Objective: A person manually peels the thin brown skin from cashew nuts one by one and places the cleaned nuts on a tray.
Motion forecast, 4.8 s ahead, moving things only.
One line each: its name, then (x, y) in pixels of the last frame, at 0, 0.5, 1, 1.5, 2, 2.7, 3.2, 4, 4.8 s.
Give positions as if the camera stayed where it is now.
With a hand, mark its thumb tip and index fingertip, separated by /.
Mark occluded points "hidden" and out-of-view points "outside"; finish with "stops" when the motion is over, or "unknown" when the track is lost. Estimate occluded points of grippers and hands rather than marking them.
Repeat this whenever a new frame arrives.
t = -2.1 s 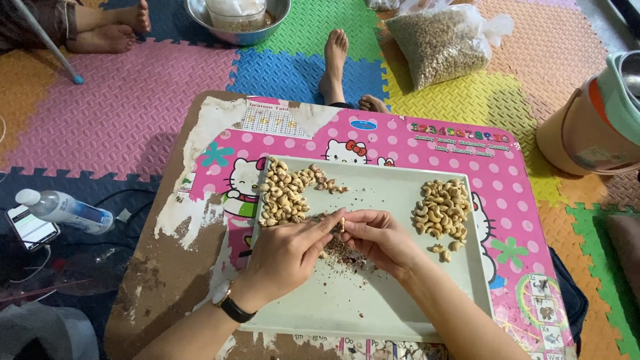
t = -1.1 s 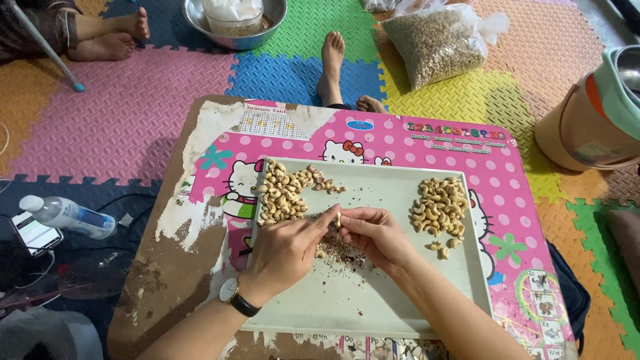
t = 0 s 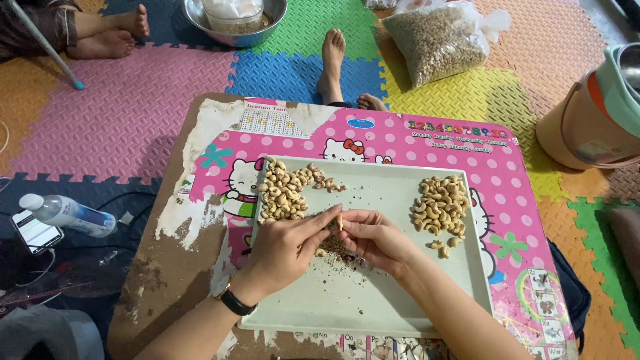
small black-handled peeling knife: hidden hidden hidden hidden (286, 230) (283, 221) (281, 215) (277, 210) hidden
left hand: (326, 227)/(343, 204) (326, 234)/(346, 209) (322, 235)/(344, 207) (314, 233)/(340, 205) (320, 225)/(338, 209) (323, 222)/(338, 205) (308, 211)/(320, 189) (293, 203)/(306, 181) (320, 225)/(337, 204)
right hand: (346, 223)/(337, 218) (348, 222)/(342, 217) (346, 224)/(340, 217) (346, 225)/(339, 217) (345, 225)/(336, 217) (343, 227)/(340, 209) (351, 221)/(341, 218) (309, 225)/(304, 222) (350, 220)/(340, 217)

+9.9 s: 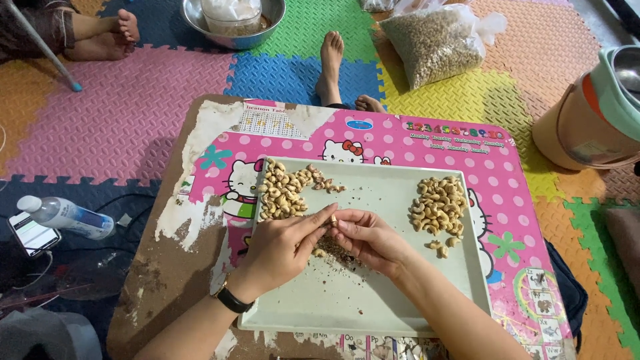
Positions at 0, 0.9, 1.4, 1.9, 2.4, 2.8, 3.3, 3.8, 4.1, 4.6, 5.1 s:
small black-handled peeling knife: hidden (283, 233) (289, 230) (294, 228) (299, 227) (303, 225) (272, 227) (263, 231) (265, 232) (299, 231) (298, 231)
left hand: (321, 227)/(339, 206) (320, 228)/(338, 207) (319, 227)/(338, 206) (319, 229)/(338, 209) (308, 225)/(324, 201) (318, 229)/(310, 230) (301, 220)/(309, 209) (297, 225)/(297, 220) (297, 227)/(299, 222) (318, 224)/(322, 219) (329, 233)/(322, 230)
right hand: (344, 225)/(334, 217) (342, 228)/(336, 219) (343, 222)/(332, 217) (341, 223)/(334, 217) (331, 231)/(335, 219) (326, 237)/(327, 213) (345, 227)/(338, 222) (427, 214)/(422, 204) (346, 233)/(338, 216) (321, 230)/(322, 207) (318, 237)/(323, 225)

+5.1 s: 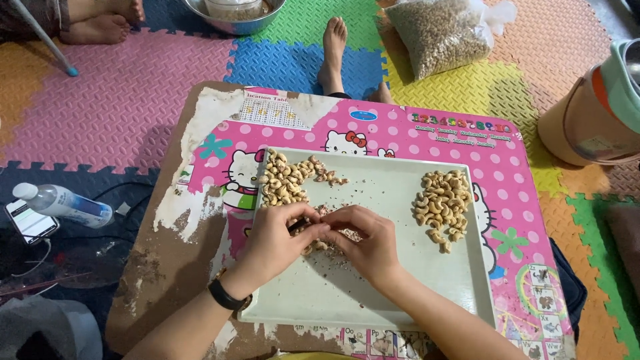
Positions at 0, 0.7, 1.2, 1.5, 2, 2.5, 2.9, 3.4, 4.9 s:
small black-handled peeling knife: (297, 225) (287, 213) (294, 219) (289, 214) (293, 219) (288, 223) (283, 226) (281, 223) (282, 228)
left hand: (329, 228)/(322, 224) (315, 220)/(317, 219) (323, 223)/(319, 225) (313, 220)/(318, 219) (321, 223)/(322, 221) (317, 208)/(330, 190) (324, 217)/(339, 197) (318, 217)/(337, 200) (322, 224)/(341, 205)
right hand: (318, 231)/(323, 219) (337, 221)/(334, 207) (324, 236)/(326, 217) (331, 225)/(328, 206) (331, 223)/(327, 209) (345, 212)/(336, 202) (344, 212)/(339, 206) (343, 212)/(338, 208) (341, 219)/(329, 212)

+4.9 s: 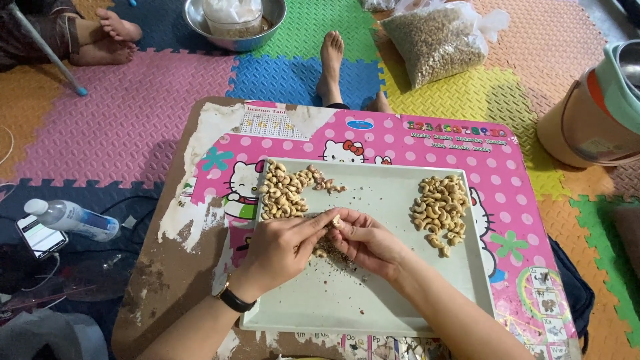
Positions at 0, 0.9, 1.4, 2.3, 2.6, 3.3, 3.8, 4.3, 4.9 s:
small black-handled peeling knife: (284, 233) (283, 231) (304, 225) (266, 233) (274, 237) (289, 231) hidden hidden (283, 230)
left hand: (323, 229)/(340, 210) (320, 231)/(341, 215) (317, 227)/(321, 216) (306, 227)/(308, 223) (319, 238)/(317, 227) (325, 241)/(333, 225) (322, 234)/(338, 206) (323, 230)/(341, 207) (309, 227)/(332, 209)
right hand: (342, 225)/(331, 218) (343, 229)/(333, 223) (334, 231)/(332, 217) (443, 224)/(441, 206) (393, 216)/(363, 189) (345, 232)/(330, 224) (353, 222)/(342, 218) (352, 221)/(340, 219) (356, 209)/(344, 212)

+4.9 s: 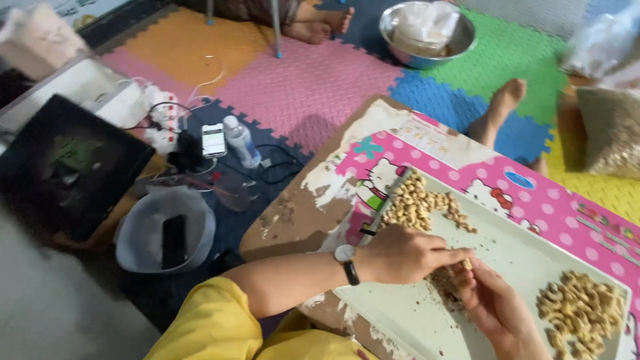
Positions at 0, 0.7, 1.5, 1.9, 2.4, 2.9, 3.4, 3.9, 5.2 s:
small black-handled peeling knife: (410, 245) hidden hidden (414, 251) (414, 250) (438, 257) (427, 255) (417, 254) hidden
cashew nut: (467, 263) (454, 261) (457, 267) (455, 268) (454, 268) (457, 265) (463, 265) (461, 269) (457, 269)
left hand: (436, 255)/(473, 251) (452, 260)/(477, 254) (456, 265)/(481, 257) (447, 263)/(472, 259) (449, 264)/(472, 261) (455, 259)/(466, 256) (463, 269)/(479, 264) (458, 272)/(473, 268) (460, 271)/(478, 269)
right hand: (479, 263)/(463, 259) (464, 273)/(456, 258) (463, 277)/(458, 261) (460, 278)/(458, 262) (464, 278)/(457, 264) (468, 277)/(458, 262) stops

